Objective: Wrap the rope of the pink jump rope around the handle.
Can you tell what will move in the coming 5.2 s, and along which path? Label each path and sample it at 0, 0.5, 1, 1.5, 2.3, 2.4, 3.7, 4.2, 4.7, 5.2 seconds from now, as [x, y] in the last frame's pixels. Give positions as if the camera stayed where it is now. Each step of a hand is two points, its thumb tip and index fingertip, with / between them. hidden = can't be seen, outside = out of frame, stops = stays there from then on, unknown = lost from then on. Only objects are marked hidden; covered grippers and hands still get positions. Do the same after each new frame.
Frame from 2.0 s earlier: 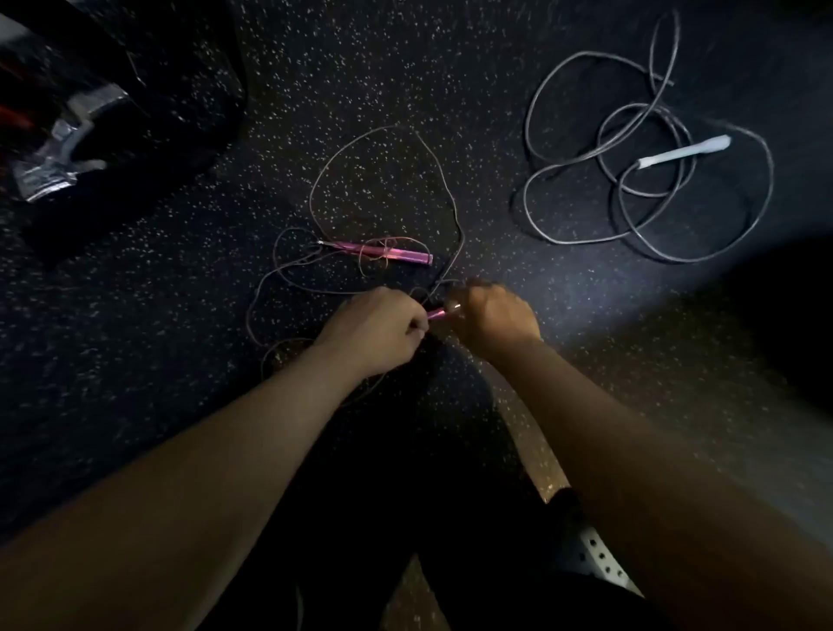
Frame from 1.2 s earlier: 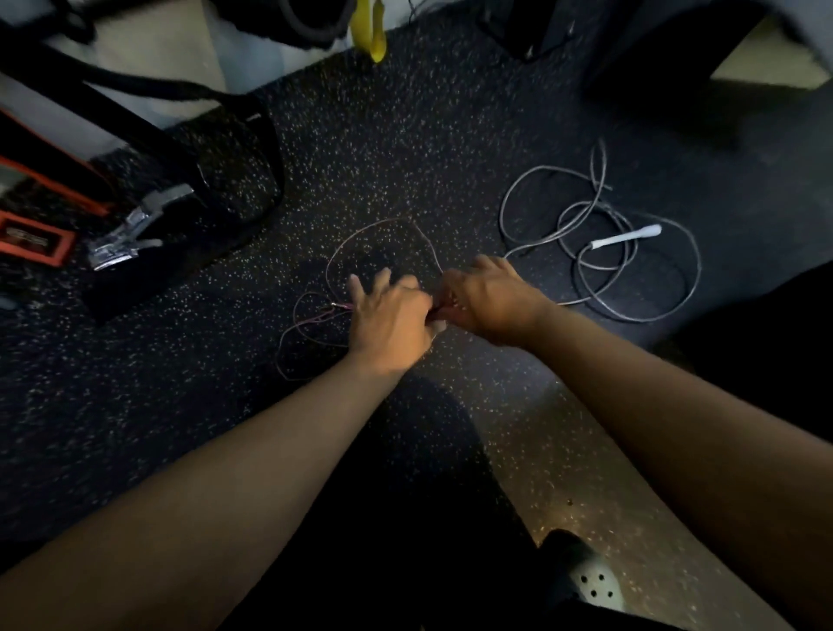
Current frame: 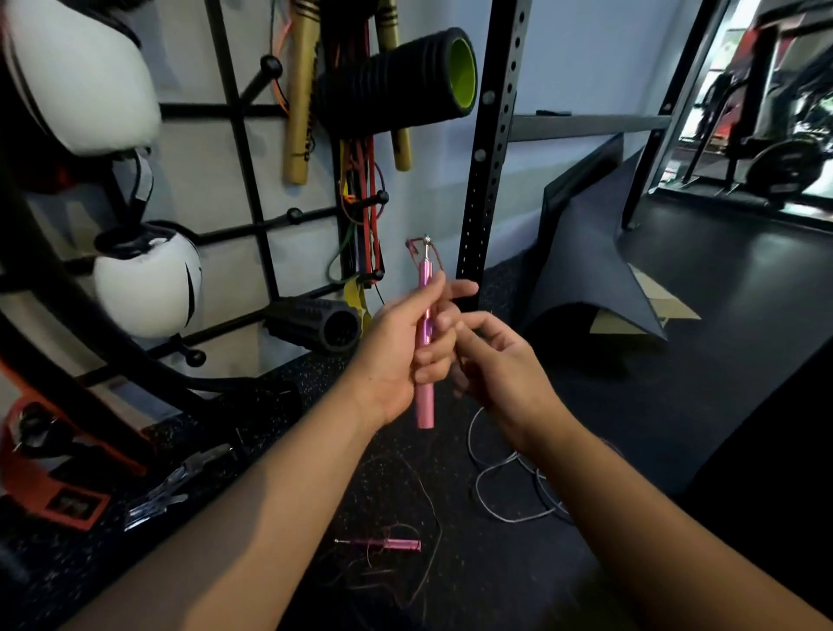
pink jump rope: [424, 332] [423, 292] [459, 315] [394, 314] [439, 309] [449, 317] [444, 307] [451, 311] [402, 318] [439, 301]
left hand: [445, 280]/[474, 295] [449, 293]/[459, 316] [497, 320]/[503, 340] [421, 258]/[437, 230] [475, 310]/[486, 338] [483, 324]/[488, 357] [480, 307]/[491, 337] [486, 323]/[503, 355] [423, 253]/[438, 231] [483, 310]/[488, 340]
right hand: [453, 326]/[442, 331] [473, 327]/[466, 338] [500, 304]/[499, 304] [441, 383]/[417, 385] [503, 296]/[494, 313] [508, 289]/[505, 301] [509, 285]/[525, 313] [540, 253]/[543, 292] [440, 371]/[407, 374] [496, 300]/[486, 311]

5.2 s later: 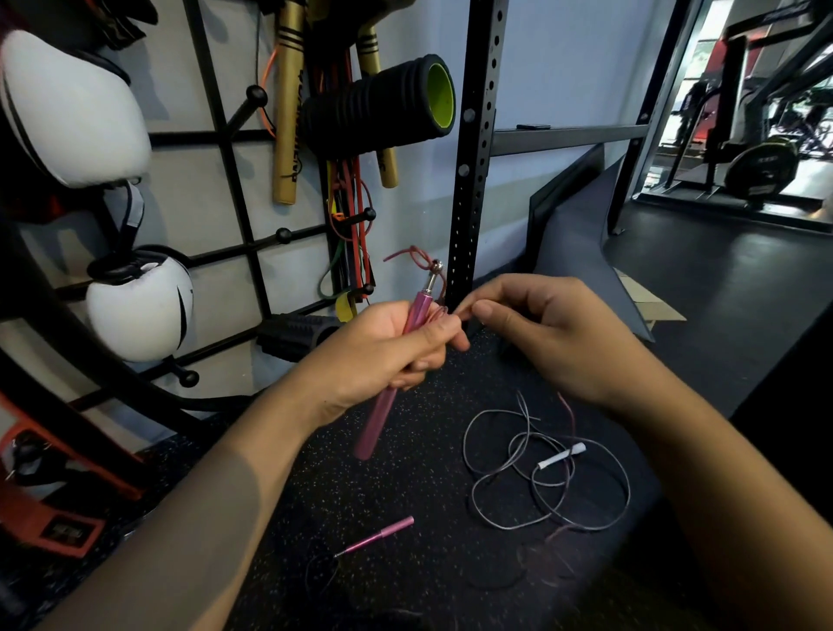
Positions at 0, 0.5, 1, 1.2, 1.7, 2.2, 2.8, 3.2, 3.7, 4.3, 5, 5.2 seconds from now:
pink jump rope: [418, 316] [416, 324] [409, 305] [370, 322] [399, 304] [400, 314] [371, 317] [425, 321] [404, 315] [389, 315] [337, 283] [398, 331]
left hand: [458, 323]/[465, 351] [454, 327]/[459, 364] [449, 313]/[457, 354] [381, 236]/[426, 218] [441, 306]/[436, 342] [447, 318]/[449, 356] [385, 244]/[412, 229] [448, 314]/[423, 353] [444, 317]/[447, 355] [441, 326]/[443, 368] [368, 268]/[389, 264] [424, 334]/[428, 364]
right hand: [471, 313]/[463, 323] [477, 302]/[477, 318] [486, 288]/[480, 328] [445, 332]/[425, 375] [458, 312]/[461, 326] [466, 303]/[462, 312] [406, 365]/[407, 390] [448, 365]/[450, 370] [466, 327]/[452, 318] [479, 300]/[473, 322] [402, 388]/[397, 391] [433, 349]/[429, 348]

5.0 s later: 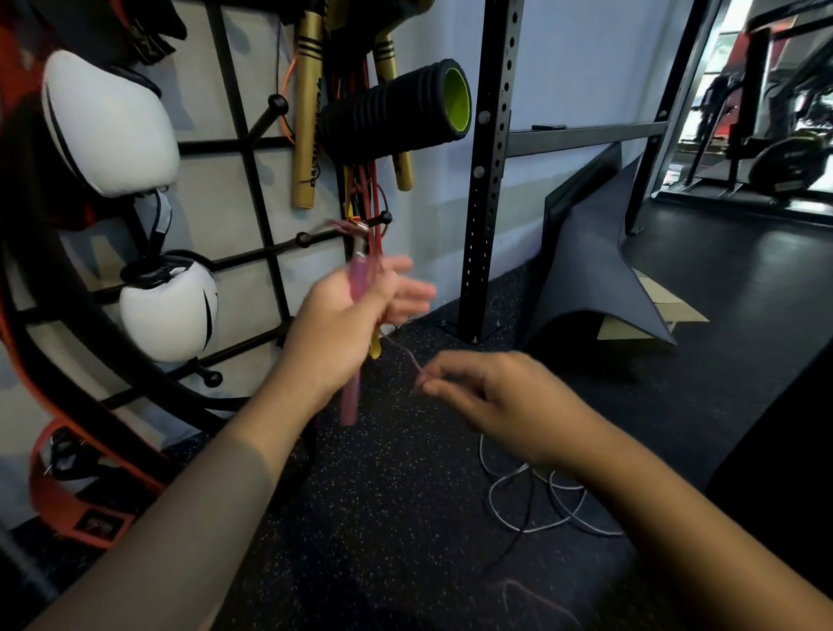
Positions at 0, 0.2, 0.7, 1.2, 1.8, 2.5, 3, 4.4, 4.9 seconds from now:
pink jump rope: [361, 286] [421, 332] [416, 312] [376, 273] [441, 329] [393, 274] [443, 314] [439, 298] [438, 330]
left hand: [390, 271]/[411, 267] [445, 335]/[449, 365] [453, 312]/[465, 341] [388, 217]/[437, 198] [489, 337]/[482, 378] [408, 213]/[452, 193] [498, 324]/[480, 365] [495, 304]/[466, 342] [468, 295]/[477, 342]
right hand: [424, 388]/[419, 391] [455, 350]/[451, 349] [485, 311]/[472, 315] [472, 335]/[466, 367] [501, 301]/[492, 312] [471, 332]/[476, 368] [487, 308]/[499, 323] [487, 303]/[489, 319] [511, 284]/[529, 326]

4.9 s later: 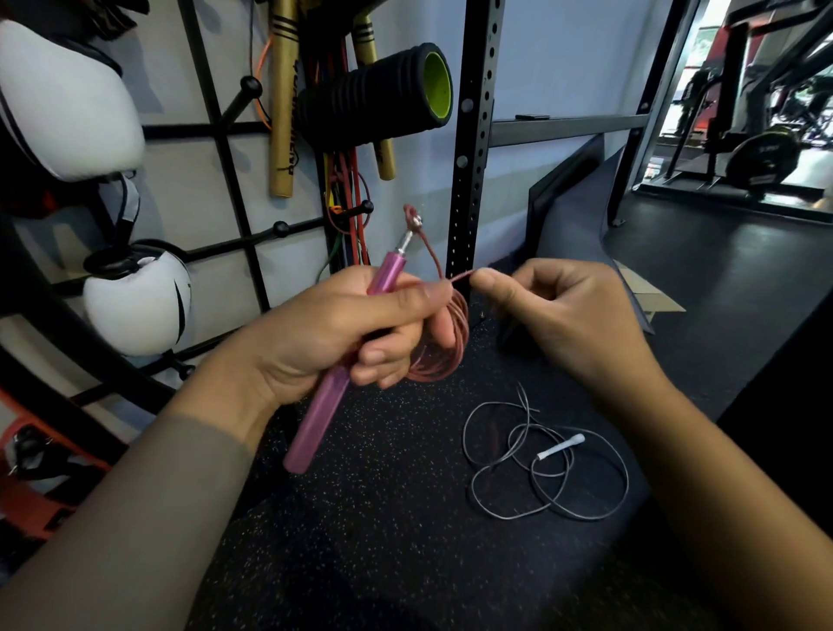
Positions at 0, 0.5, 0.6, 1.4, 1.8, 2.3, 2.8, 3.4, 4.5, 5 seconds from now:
pink jump rope: [410, 319] [373, 241] [401, 273] [403, 284] [374, 252] [413, 297] [408, 302] [403, 306] [400, 274] [396, 266]
left hand: [439, 282]/[449, 330] [405, 234]/[417, 243] [433, 268]/[429, 299] [450, 293]/[444, 337] [374, 185]/[421, 181] [466, 300]/[445, 351] [456, 327]/[442, 350] [403, 216]/[438, 234] [452, 273]/[454, 320] [404, 191]/[467, 204]
right hand: [485, 272]/[504, 314] [427, 340]/[407, 345] [442, 322]/[431, 330] [469, 274]/[498, 306] [436, 325]/[411, 358] [447, 326]/[471, 336] [456, 312]/[460, 317] [452, 294]/[440, 326] [489, 265]/[480, 250] [451, 315]/[456, 330]

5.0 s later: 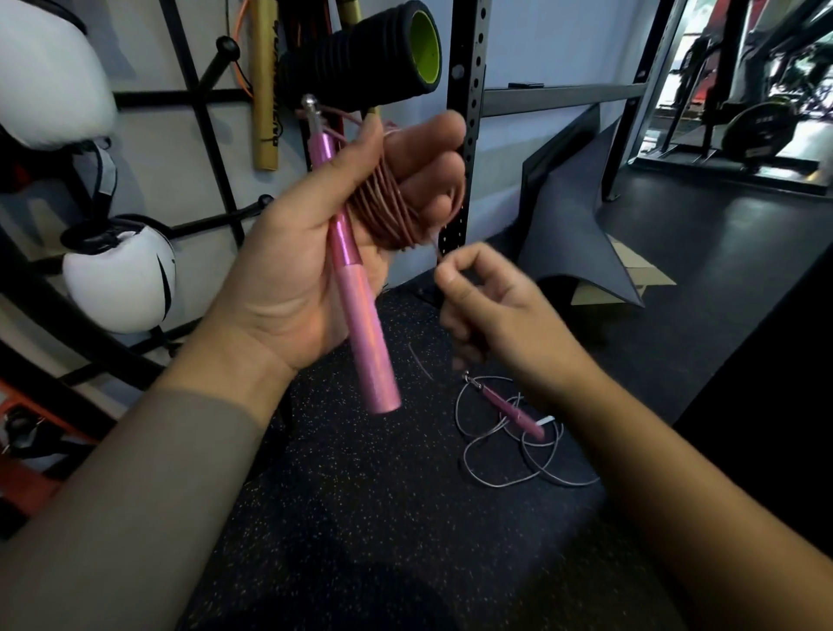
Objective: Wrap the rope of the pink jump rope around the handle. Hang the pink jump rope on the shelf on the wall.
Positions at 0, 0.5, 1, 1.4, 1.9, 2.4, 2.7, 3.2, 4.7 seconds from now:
pink jump rope: [377, 228] [428, 262] [409, 265] [412, 296] [407, 309] [420, 294] [341, 267] [230, 132] [246, 85]
left hand: [382, 145]/[446, 157] [459, 261]/[440, 304] [456, 261]/[413, 323] [466, 316]/[431, 351] [446, 233]/[453, 282] [416, 218]/[404, 235] [305, 180]/[305, 192] outside/[138, 25] [207, 31]/[199, 24]
right hand: [436, 280]/[441, 295] [441, 327]/[440, 337] [435, 303]/[437, 297] [445, 292]/[457, 269] [459, 250]/[435, 288] [431, 240]/[414, 243] [338, 196]/[324, 198] [152, 7]/[157, 25] [230, 29]/[224, 37]

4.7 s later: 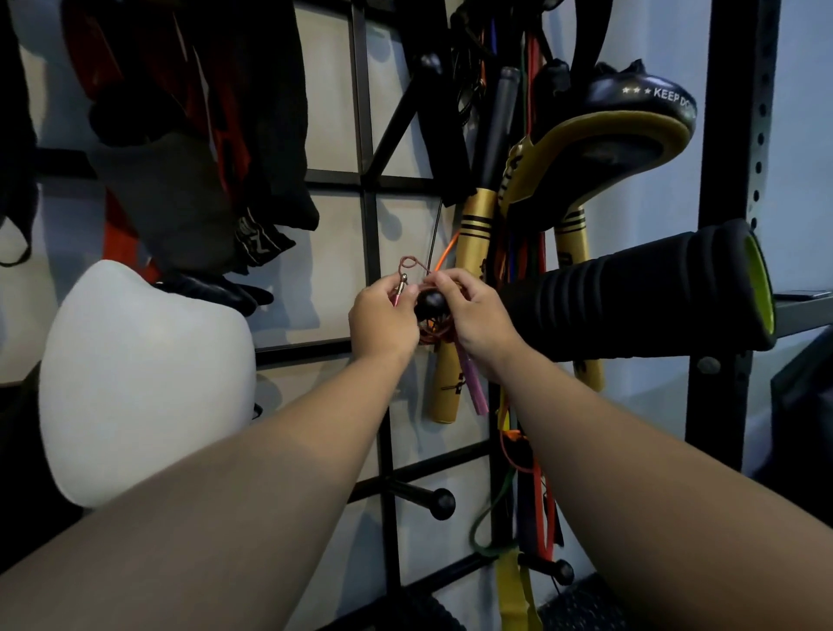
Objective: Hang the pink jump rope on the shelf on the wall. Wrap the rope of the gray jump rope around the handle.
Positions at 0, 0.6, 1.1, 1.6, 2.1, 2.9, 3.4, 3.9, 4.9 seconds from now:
pink jump rope: [435, 325] [411, 345] [401, 352] [410, 395] [415, 393] [422, 391] stops
left hand: [407, 283]/[399, 275] [384, 316]/[381, 310] [377, 341]/[384, 329] [411, 321]/[401, 301] unknown
right hand: [436, 279]/[425, 286] [421, 317]/[417, 311] [420, 333]/[408, 330] [495, 291]/[486, 296] unknown

